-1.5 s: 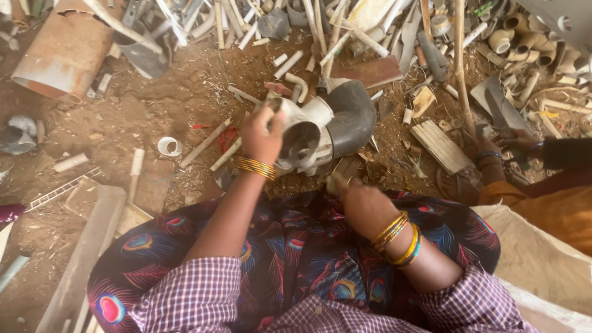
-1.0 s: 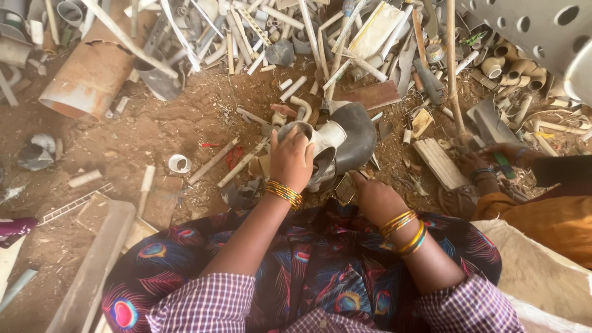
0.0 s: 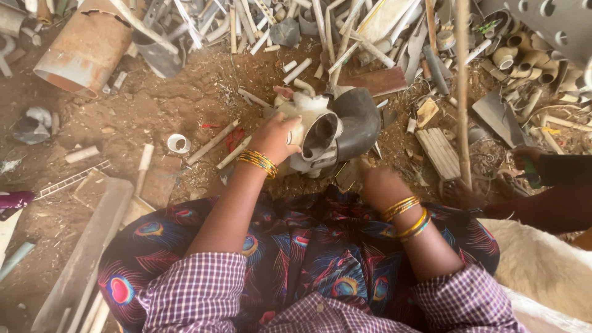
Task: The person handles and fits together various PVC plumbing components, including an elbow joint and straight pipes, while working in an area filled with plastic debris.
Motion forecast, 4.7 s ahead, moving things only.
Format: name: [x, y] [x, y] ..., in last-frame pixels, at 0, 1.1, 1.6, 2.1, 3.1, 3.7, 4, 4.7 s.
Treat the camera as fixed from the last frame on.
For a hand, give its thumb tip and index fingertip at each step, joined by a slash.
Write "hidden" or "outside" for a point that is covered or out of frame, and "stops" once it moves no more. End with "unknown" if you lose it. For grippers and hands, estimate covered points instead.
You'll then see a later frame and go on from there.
long knife with wrapped handle: [359, 163] [341, 149] [348, 159] [342, 160] [338, 162] [323, 169] [328, 170] [329, 167]
left hand: [298, 153]/[299, 118] [295, 140]/[294, 119] [301, 145]/[309, 123] [301, 148]/[307, 123] [287, 145]/[293, 125] stops
right hand: [367, 182]/[361, 165] [354, 167]/[351, 153] [357, 175]/[348, 150] [351, 175]/[343, 152] [356, 178]/[339, 160] [341, 187]/[322, 164] [342, 186]/[323, 162] [340, 185]/[331, 163]

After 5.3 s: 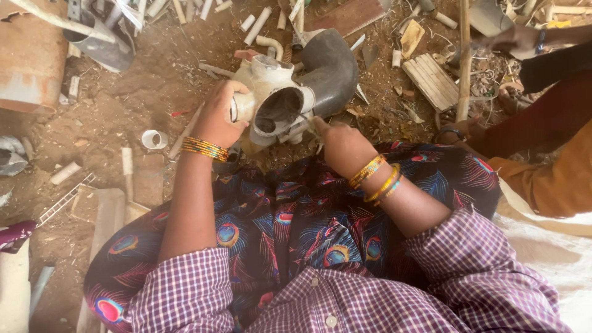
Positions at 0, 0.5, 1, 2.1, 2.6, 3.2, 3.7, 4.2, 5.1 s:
white multi-outlet PVC floor trap fitting: [268, 98] [269, 98] [268, 100] [262, 101] [267, 90] [259, 103] [252, 106] [273, 96] [255, 98]
long knife with wrapped handle: [311, 122] [296, 140] [310, 123] [313, 134] [307, 137] [314, 146] [314, 134] [303, 129] [321, 117]
left hand: [246, 122]/[242, 90] [244, 123]/[243, 91] [247, 126]/[244, 94] [237, 122]/[240, 94] [239, 113]/[254, 94] [247, 123]/[239, 89] [257, 123]/[252, 85] [282, 128]/[294, 91] [247, 110]/[229, 59]
right hand: [331, 139]/[317, 119] [308, 159]/[284, 141] [330, 142]/[317, 118] [340, 148]/[322, 128] [319, 145]/[302, 131] [335, 155]/[321, 139] [330, 148]/[319, 133] [319, 144]/[316, 131] [347, 136]/[330, 110]

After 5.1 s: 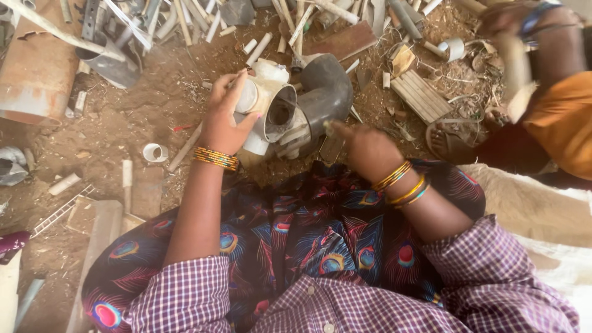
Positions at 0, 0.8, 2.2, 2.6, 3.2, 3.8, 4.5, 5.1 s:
white multi-outlet PVC floor trap fitting: [266, 105] [276, 117] [284, 114] [282, 113] [282, 114] [209, 63] [249, 107] [261, 112]
long knife with wrapped handle: [327, 126] [319, 137] [313, 140] [316, 128] [320, 118] [318, 134] [358, 113] [313, 135]
left hand: [258, 117]/[245, 69] [263, 119]/[255, 103] [279, 111]/[263, 96] [266, 103]/[260, 95] [267, 106]/[261, 97] [224, 90]/[187, 77] [263, 142]/[255, 129] [277, 150]/[277, 137]
right hand: [352, 144]/[336, 120] [343, 156]/[326, 133] [327, 158]/[319, 138] [331, 146]/[323, 124] [342, 138]/[325, 118] [338, 153]/[321, 128] [367, 130]/[362, 101] [332, 152]/[312, 129]

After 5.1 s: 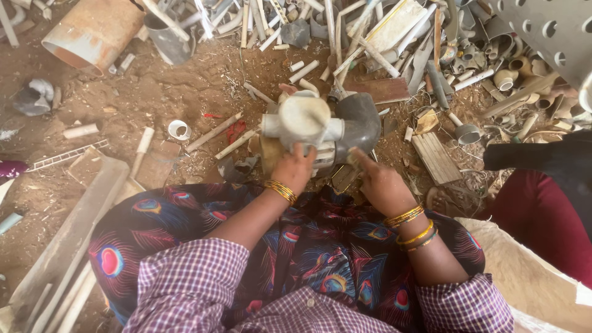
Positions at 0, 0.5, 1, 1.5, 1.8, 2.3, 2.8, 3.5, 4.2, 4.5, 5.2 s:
white multi-outlet PVC floor trap fitting: [303, 121] [309, 125] [310, 123] [310, 124] [311, 122] [309, 121] [311, 119] [311, 123] [310, 123] [310, 123] [324, 133]
long knife with wrapped handle: [351, 154] [348, 157] [347, 156] [347, 151] [355, 138] [354, 135] [354, 134] [336, 154] [355, 151] stops
left hand: [305, 160]/[308, 148] [322, 155]/[310, 159] [321, 159]/[315, 160] [320, 162]/[318, 159] [322, 159]/[316, 162] [320, 162]/[318, 158] [320, 163]/[318, 158] [321, 160]/[317, 160] [313, 159]/[322, 145] [307, 159]/[325, 146] [311, 157]/[318, 126]
right hand: [362, 174]/[352, 148] [363, 174]/[350, 149] [361, 173]/[348, 149] [359, 166]/[348, 143] [361, 162]/[356, 142] [360, 159]/[358, 135] [360, 163]/[358, 139] [348, 172]/[347, 151] [357, 166]/[362, 153] [353, 167]/[358, 154] [360, 171]/[362, 161]

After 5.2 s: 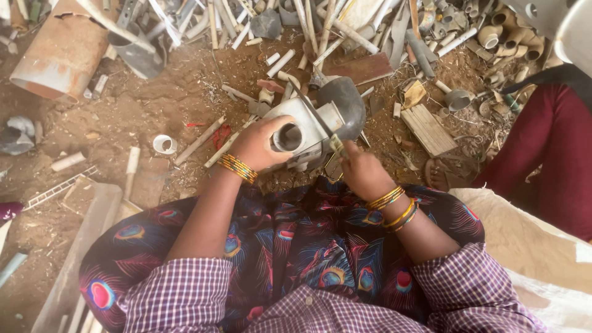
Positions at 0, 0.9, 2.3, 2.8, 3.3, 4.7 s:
white multi-outlet PVC floor trap fitting: [301, 127] [289, 125] [308, 123] [311, 123] [290, 114] [285, 125]
long knife with wrapped handle: [335, 142] [344, 132] [339, 138] [340, 138] [328, 149] [333, 145]
left hand: [292, 153]/[293, 120] [280, 146]/[277, 107] [308, 144]/[305, 110] [304, 163]/[286, 100] [309, 145]/[274, 98] [289, 116]/[281, 120]
right hand: [344, 159]/[345, 148] [348, 148]/[350, 132] [342, 149]/[348, 147] [341, 146]/[346, 142] [329, 159]/[325, 161] [335, 157]/[335, 136]

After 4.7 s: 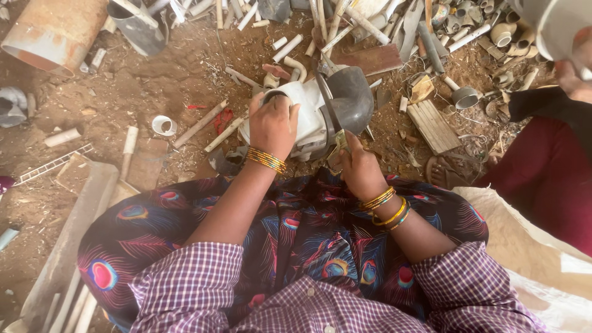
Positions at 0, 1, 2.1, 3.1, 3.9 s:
left hand: [298, 105]/[288, 109] [276, 95]/[273, 95] [267, 90]/[267, 92] stops
right hand: [342, 151]/[343, 129] [348, 155]/[347, 134] [343, 161]/[344, 161] [340, 147]/[336, 136] [345, 140]/[343, 130]

